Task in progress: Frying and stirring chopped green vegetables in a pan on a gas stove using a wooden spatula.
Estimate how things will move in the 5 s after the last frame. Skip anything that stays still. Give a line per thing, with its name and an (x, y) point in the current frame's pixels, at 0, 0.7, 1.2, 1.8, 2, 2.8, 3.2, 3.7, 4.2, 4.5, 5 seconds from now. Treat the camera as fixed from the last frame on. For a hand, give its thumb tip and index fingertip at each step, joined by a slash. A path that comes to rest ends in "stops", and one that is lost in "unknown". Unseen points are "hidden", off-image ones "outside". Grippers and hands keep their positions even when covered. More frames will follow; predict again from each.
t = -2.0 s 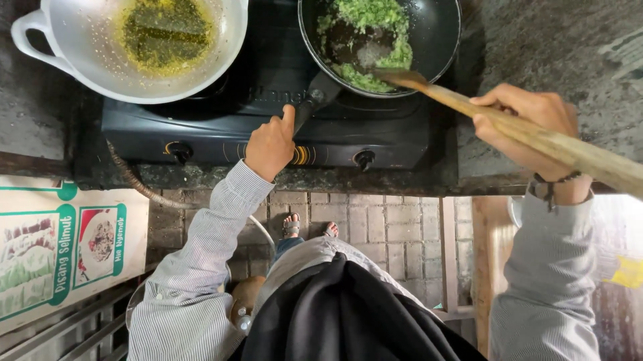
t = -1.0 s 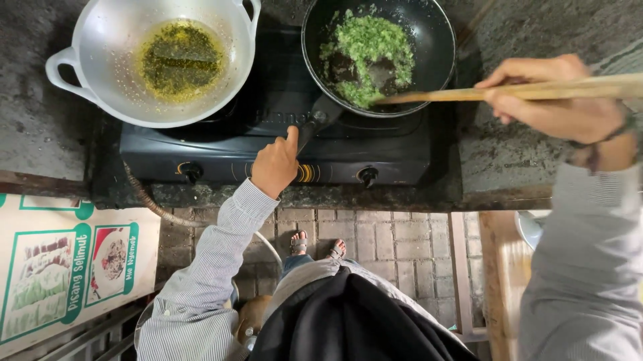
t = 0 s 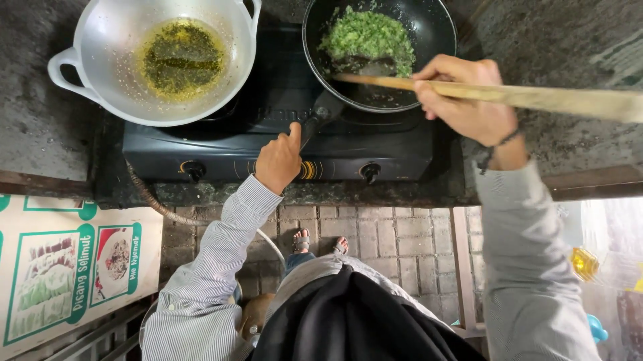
long wooden spatula: (497, 94) (506, 121) (528, 125) (472, 94) (429, 122) (428, 120) (431, 126) (492, 148) (524, 126) (475, 139) (471, 140)
chopped green vegetables: (369, 40) (375, 33) (374, 34) (363, 40) (362, 36) (365, 52) stops
right hand: (418, 77)/(417, 86) (460, 101)/(457, 96) (476, 108)/(472, 99) (433, 86)/(435, 76) (406, 113)/(408, 99) (405, 115)/(408, 99) (405, 118)/(407, 104) (443, 128)/(436, 113) (473, 113)/(466, 103) (444, 127)/(447, 111) (427, 122)/(431, 108)

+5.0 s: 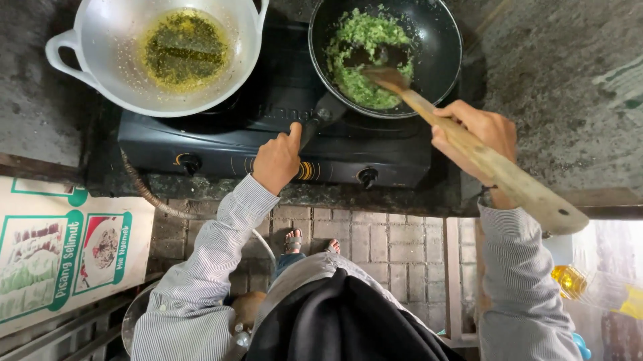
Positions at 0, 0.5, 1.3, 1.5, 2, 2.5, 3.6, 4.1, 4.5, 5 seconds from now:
long wooden spatula: (472, 149) (462, 127) (472, 148) (517, 110) (521, 97) (517, 102) (519, 112) (513, 112) (505, 110) (440, 99)
chopped green vegetables: (370, 57) (374, 56) (375, 58) (374, 57) (373, 54) (368, 48) (369, 45) (374, 41) (363, 55) (364, 55)
right hand: (429, 128)/(435, 114) (430, 119)/(433, 104) (446, 134)/(440, 118) (482, 105)/(476, 94) (494, 93)/(487, 88) (483, 98)/(475, 92) (481, 98)/(473, 99) (471, 97)/(467, 88) (459, 95)/(453, 86) (425, 89)/(425, 79)

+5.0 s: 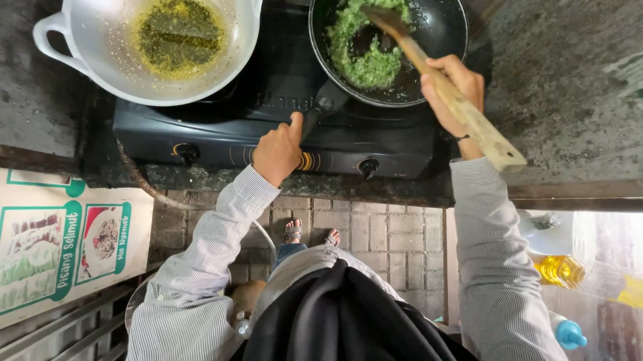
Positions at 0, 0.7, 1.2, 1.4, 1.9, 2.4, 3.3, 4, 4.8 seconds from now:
long wooden spatula: (445, 90) (503, 128) (491, 133) (501, 161) (473, 124) (442, 126) (453, 127) (463, 130) (532, 130)
black frying pan: (388, 33) (389, 36) (387, 39) (392, 60) (398, 48) (396, 47) stops
chopped green vegetables: (368, 43) (374, 48) (375, 54) (379, 70) (387, 65) (383, 66) (385, 61) stops
left hand: (288, 139)/(294, 122) (288, 136)/(294, 122) (294, 155)/(300, 137) (293, 167)/(294, 145) (293, 150)/(300, 143) stops
right hand: (429, 79)/(430, 69) (456, 106)/(451, 94) (469, 124)/(470, 108) (464, 131)/(466, 120) (449, 113)/(452, 101) (428, 113)/(430, 99) (430, 113)/(429, 99) (441, 123)/(442, 107) (514, 125)/(505, 116)

